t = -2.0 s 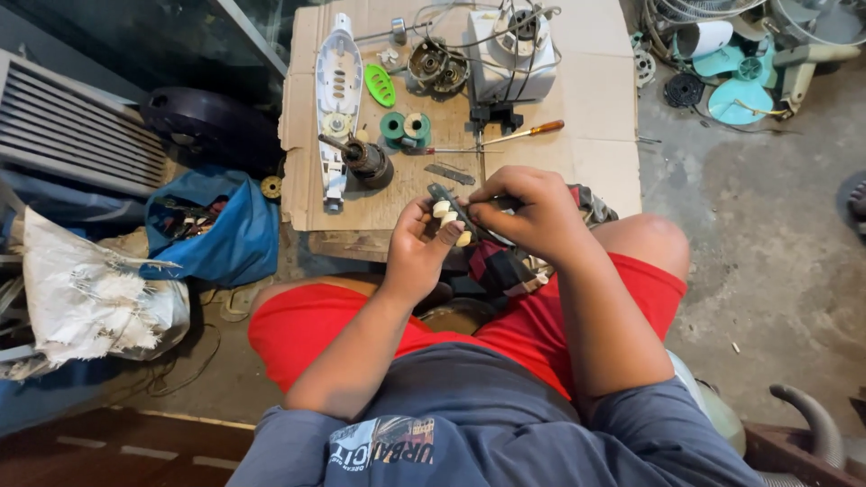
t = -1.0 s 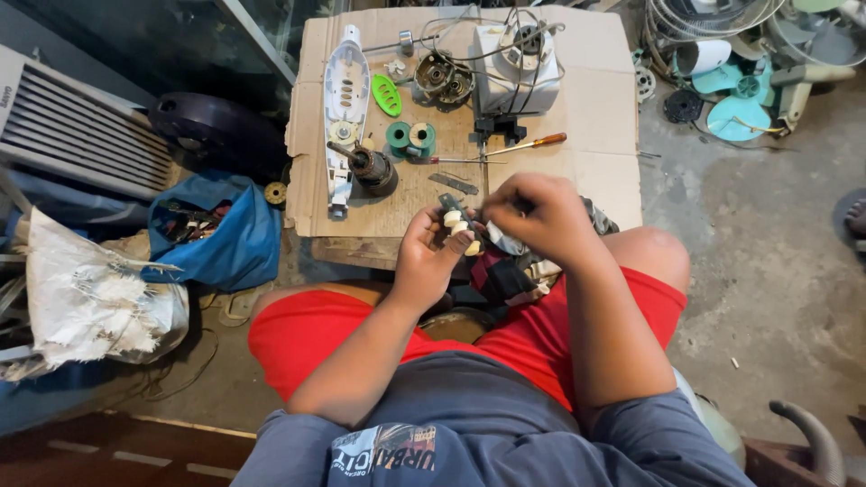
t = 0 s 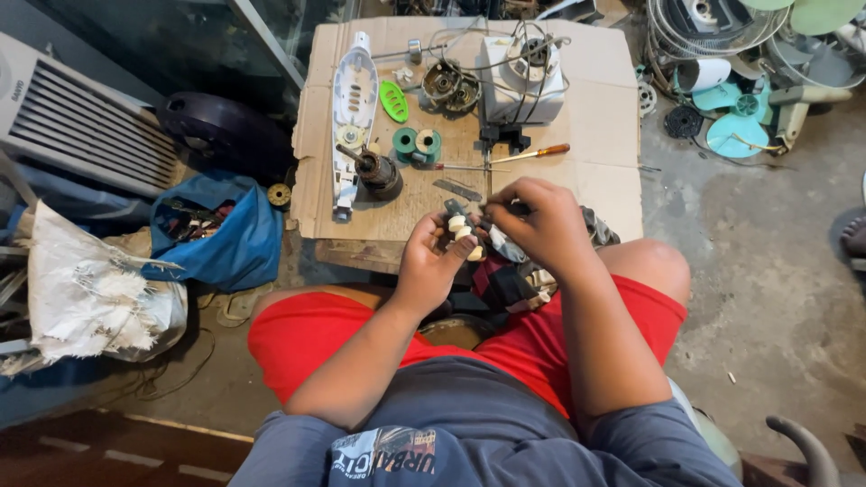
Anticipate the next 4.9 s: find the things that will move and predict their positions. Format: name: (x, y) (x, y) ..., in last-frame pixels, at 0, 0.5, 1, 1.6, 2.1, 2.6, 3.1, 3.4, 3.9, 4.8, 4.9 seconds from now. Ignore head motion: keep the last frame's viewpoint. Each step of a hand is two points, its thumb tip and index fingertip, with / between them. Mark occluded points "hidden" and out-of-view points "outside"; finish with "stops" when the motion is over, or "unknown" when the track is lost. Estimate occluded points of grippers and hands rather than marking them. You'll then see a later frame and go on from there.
push-button fan switch with cream buttons: (461, 229) (461, 225) (462, 226) (461, 232) (456, 232) (454, 240) (466, 239) (472, 249) (434, 239) (447, 216) (447, 216)
small dark piece of sandpaper: (483, 212) (476, 213) (477, 215) (497, 196) (520, 183) (529, 179) (530, 176) (527, 182) (495, 209) (457, 202) (459, 197)
left hand: (475, 237)/(464, 219) (470, 233)/(459, 219) (473, 233)/(459, 222) (473, 242)/(460, 220) (433, 243)/(448, 216) (447, 230)/(475, 197) (447, 231)/(467, 203) (451, 250)/(460, 233) (430, 240)/(427, 230) (450, 219)/(446, 209) (451, 217)/(445, 208)
right hand: (489, 210)/(493, 204) (487, 214)/(492, 208) (487, 214)/(489, 209) (502, 200)/(505, 189) (522, 183)/(525, 170) (532, 178)/(537, 165) (534, 178)/(535, 167) (539, 189)/(540, 174) (499, 213)/(503, 196) (463, 205)/(462, 197) (466, 197)/(465, 189)

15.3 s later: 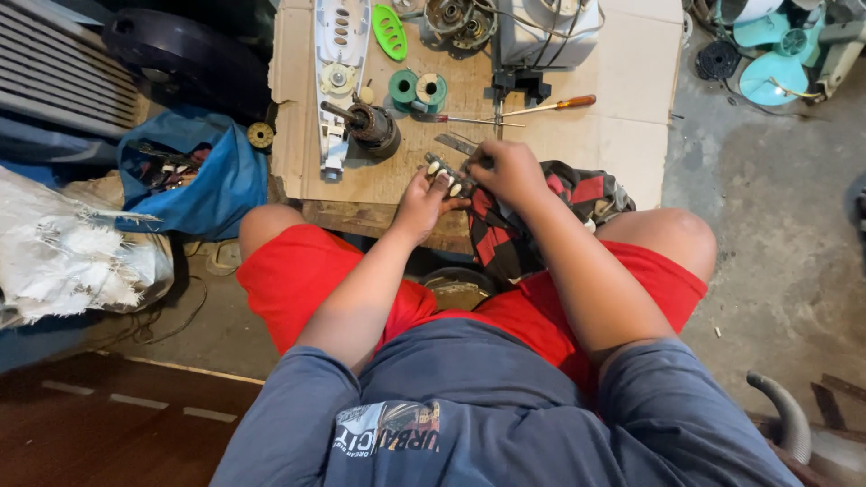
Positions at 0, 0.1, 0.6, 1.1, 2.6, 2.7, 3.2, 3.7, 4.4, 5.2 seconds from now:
small dark piece of sandpaper: (465, 168) (461, 171) (463, 170) (463, 171) (495, 152) (490, 156) (467, 179) (467, 181) (466, 173) (473, 165)
left hand: (446, 173)/(447, 170) (446, 173)/(446, 170) (446, 172)/(447, 172) (445, 174)/(446, 174) (442, 174)/(452, 165) (443, 175)/(451, 164) (459, 182)/(455, 170) stops
right hand: (471, 171)/(474, 161) (466, 172)/(467, 162) (467, 172)/(471, 162) (468, 174)/(472, 164) (502, 156)/(500, 138) (495, 160)/(493, 148) (473, 182)/(475, 174) (470, 185)/(473, 177) (472, 174)/(475, 168) (478, 167)/(481, 162)

